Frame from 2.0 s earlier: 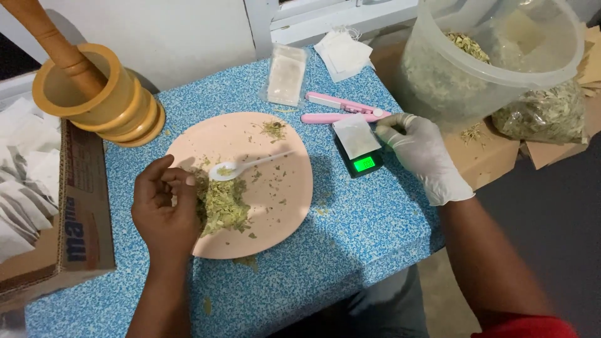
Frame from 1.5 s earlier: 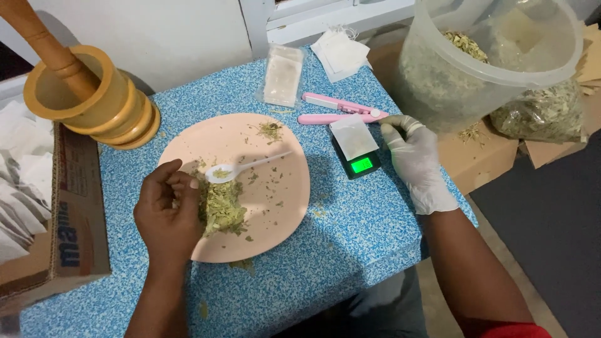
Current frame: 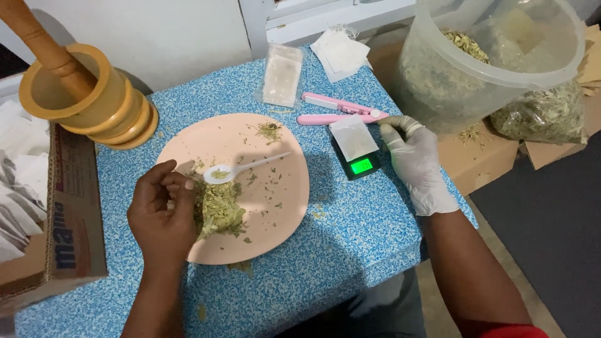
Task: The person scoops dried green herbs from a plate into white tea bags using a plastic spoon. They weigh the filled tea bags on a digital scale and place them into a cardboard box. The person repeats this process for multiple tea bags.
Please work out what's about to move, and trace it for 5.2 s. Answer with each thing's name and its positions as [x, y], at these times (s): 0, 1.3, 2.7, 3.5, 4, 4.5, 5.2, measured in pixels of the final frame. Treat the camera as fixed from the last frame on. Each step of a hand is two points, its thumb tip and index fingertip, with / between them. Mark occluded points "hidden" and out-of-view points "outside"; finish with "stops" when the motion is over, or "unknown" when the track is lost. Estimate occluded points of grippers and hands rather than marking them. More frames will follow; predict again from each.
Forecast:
white filled tea bag: [354, 138] [353, 141] [344, 137] [204, 167] [185, 177] [80, 196] outside
left hand: [184, 184]/[171, 165] [187, 185]/[173, 167] [185, 185]/[172, 166] [175, 177]/[167, 155] [158, 175]/[169, 165] [81, 185]/[67, 168] outside
right hand: [380, 128]/[377, 124] [354, 116]/[355, 112] [350, 118]/[345, 102] [218, 145]/[218, 130] [201, 161]/[200, 146] [217, 158]/[216, 138] [218, 162]/[214, 144]

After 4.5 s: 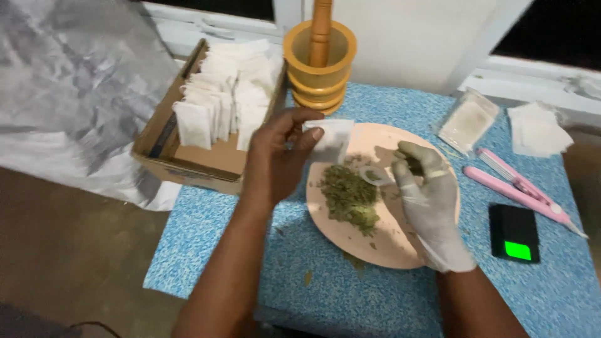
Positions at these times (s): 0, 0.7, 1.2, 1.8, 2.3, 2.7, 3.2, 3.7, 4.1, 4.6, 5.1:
white filled tea bag: [329, 141] [202, 128] [206, 131] [203, 132] [199, 120] [197, 113] [198, 113] [197, 114] [205, 111] [192, 123] [192, 123]
left hand: [319, 131]/[321, 114] [180, 119]/[195, 114] [183, 116]/[191, 117] [173, 118]/[184, 104] [207, 156]/[195, 159] [202, 148]/[190, 154] [203, 148]/[192, 154] [197, 150]/[184, 152] [197, 129]/[192, 138] [340, 145]/[345, 118] [356, 149]/[359, 134]

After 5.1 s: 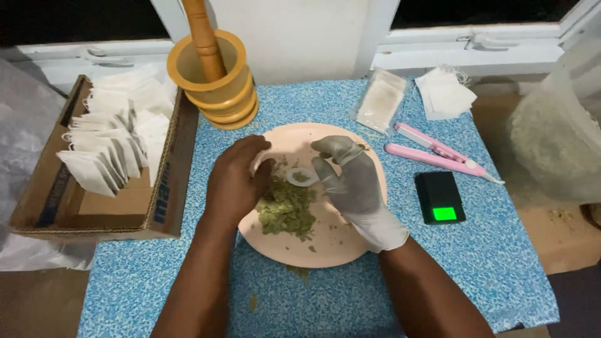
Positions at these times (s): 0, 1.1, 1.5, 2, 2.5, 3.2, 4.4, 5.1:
white tea bag: hidden [437, 90] [435, 94] [438, 89] [300, 163] [284, 160] [287, 180] [241, 163]
left hand: [269, 159]/[269, 142] [269, 162]/[269, 143] [267, 160]/[269, 144] [265, 155]/[265, 140] [293, 166]/[286, 144] [258, 156]/[267, 149] [275, 161]/[280, 158] [231, 152]/[236, 137]
right hand: [314, 156]/[315, 141] [444, 95]/[457, 98] [447, 105]/[455, 96] [431, 99]/[444, 97] [311, 165]/[318, 162] [305, 176]/[306, 161] [294, 187]/[298, 172] [328, 180]/[326, 171]

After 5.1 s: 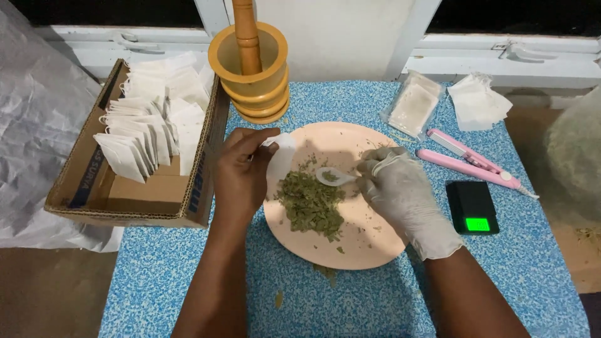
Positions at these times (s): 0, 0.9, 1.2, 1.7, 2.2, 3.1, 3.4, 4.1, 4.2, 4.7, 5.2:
white tea bag: [280, 157] [286, 163] [286, 161] [285, 162] [291, 163] [306, 181] [310, 183] [312, 177] [312, 176] [319, 179] [317, 175]
white plastic spoon: [349, 177] [373, 164] [354, 178] [352, 182] [360, 175] [363, 171] [358, 173] [354, 166] [351, 164] [339, 167] [334, 164]
left hand: [271, 144]/[279, 130] [278, 146]/[285, 138] [275, 147]/[281, 131] [273, 146]/[277, 137] [281, 152]/[285, 135] [295, 161]/[310, 155] [303, 162]/[314, 154] [316, 197]/[317, 149] [316, 197]/[319, 152] [331, 201]/[324, 156] [326, 196]/[323, 153]
right hand: [360, 181]/[357, 172] [387, 167]/[385, 167] [358, 185]/[354, 178] [355, 185]/[350, 179] [362, 177]/[358, 172] [370, 169]/[368, 165] [367, 174]/[363, 170] [369, 171]/[365, 164] [366, 170]/[362, 161] [387, 135]/[386, 162] [376, 137]/[379, 163]

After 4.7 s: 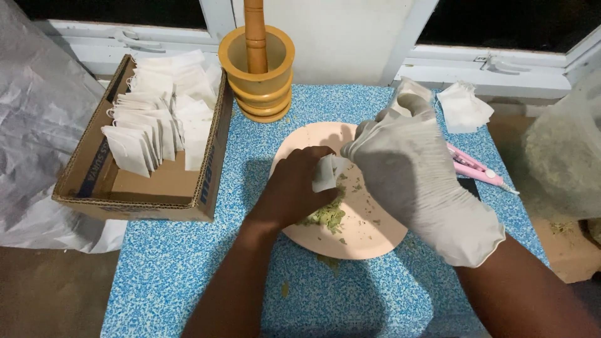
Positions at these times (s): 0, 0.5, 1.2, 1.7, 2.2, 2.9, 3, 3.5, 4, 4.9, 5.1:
white tea bag: [327, 173] [326, 169] [326, 169] [316, 165] [295, 155] [294, 155] [293, 155] [295, 155] [294, 155] [314, 169] [318, 171]
white plastic spoon: [346, 161] [343, 158] [341, 156] [368, 145] [356, 161] [381, 230] [376, 232] [355, 211] [361, 211] [387, 175] [387, 167]
left hand: [338, 193]/[331, 151] [334, 188]/[331, 148] [334, 190]/[326, 147] [324, 178]/[321, 148] [299, 161]/[298, 130] [296, 170]/[296, 135] [297, 170]/[299, 138] [296, 161]/[296, 128] [298, 161]/[297, 127] [314, 185]/[317, 145] [319, 184]/[322, 147]
right hand: [395, 129]/[393, 155] [389, 129]/[390, 153] [390, 132]/[393, 157] [380, 141]/[376, 130] [368, 167]/[361, 163] [427, 221]/[388, 224] [414, 234]/[383, 227] [367, 219]/[361, 213] [371, 218]/[371, 215] [401, 179]/[394, 175] [399, 169]/[394, 164]

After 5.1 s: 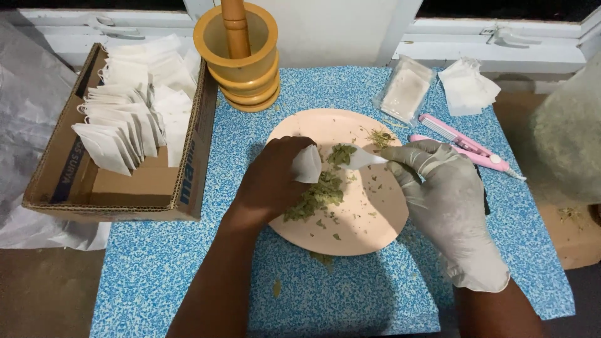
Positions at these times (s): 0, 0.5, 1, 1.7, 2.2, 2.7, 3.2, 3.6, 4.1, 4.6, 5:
white plastic spoon: [377, 160] [369, 173] [369, 173] [368, 172] [369, 174] [365, 200] stops
left hand: [307, 179]/[310, 138] [306, 174]/[312, 135] [310, 181]/[324, 146] [309, 176]/[324, 148] [307, 170]/[320, 146] [305, 161]/[317, 147] [308, 163]/[322, 152] [310, 161]/[324, 152] [313, 165]/[325, 152] [307, 166]/[314, 147] [303, 170]/[312, 145]
right hand: [390, 162]/[386, 156] [380, 177]/[376, 172] [379, 178]/[377, 169] [381, 176]/[375, 170] [380, 179]/[378, 172] [371, 205]/[371, 195] [334, 180]/[334, 161] [322, 175]/[323, 157] [328, 178]/[329, 155] [389, 133]/[386, 110] [395, 133]/[387, 113]

